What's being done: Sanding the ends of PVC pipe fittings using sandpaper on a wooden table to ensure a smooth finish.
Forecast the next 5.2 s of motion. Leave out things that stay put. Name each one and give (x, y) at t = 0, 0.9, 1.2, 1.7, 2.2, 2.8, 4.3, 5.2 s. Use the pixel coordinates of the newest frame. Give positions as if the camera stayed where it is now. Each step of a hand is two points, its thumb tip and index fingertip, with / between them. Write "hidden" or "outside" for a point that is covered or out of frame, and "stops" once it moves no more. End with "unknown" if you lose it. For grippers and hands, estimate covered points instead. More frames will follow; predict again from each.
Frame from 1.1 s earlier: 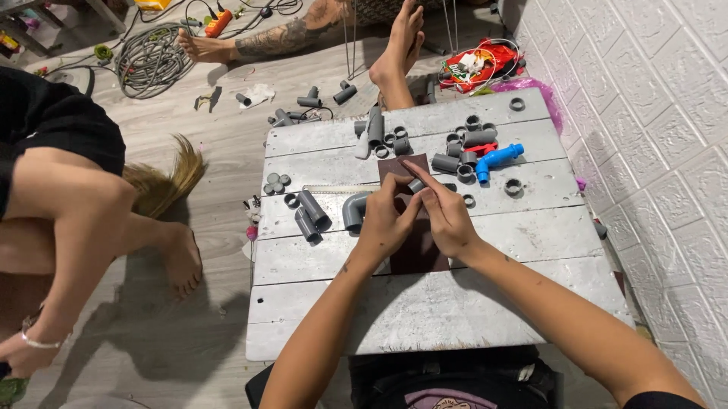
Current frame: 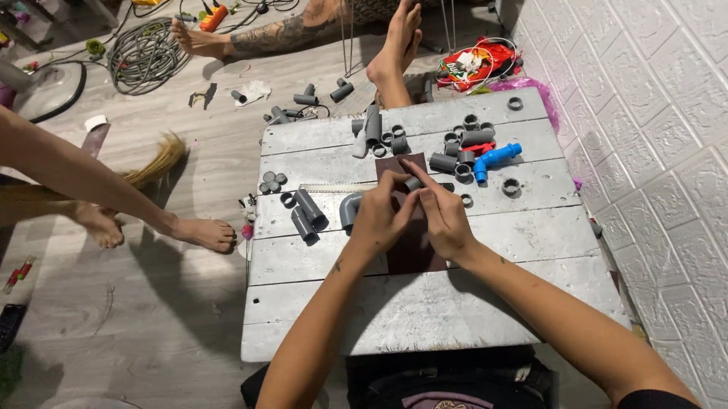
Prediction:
right hand: (427, 190)/(409, 165) (430, 190)/(410, 166) (431, 189)/(408, 163) (425, 188)/(410, 159) (430, 190)/(411, 163) (425, 194)/(407, 165) (445, 188)/(420, 155) (431, 190)/(415, 158)

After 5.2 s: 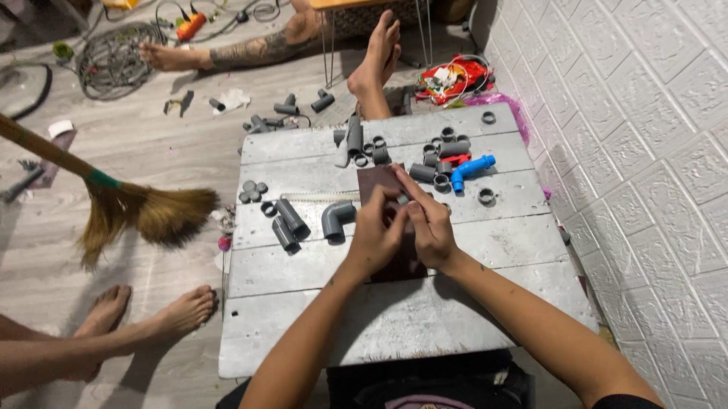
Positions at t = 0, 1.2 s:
short gray PVC pipe piece: (400, 199) (378, 197)
small folded dark sandpaper piece: (405, 189) (409, 204)
left hand: (409, 209)/(401, 197) (377, 198)/(391, 196)
right hand: (413, 202)/(397, 171) (406, 200)/(405, 194)

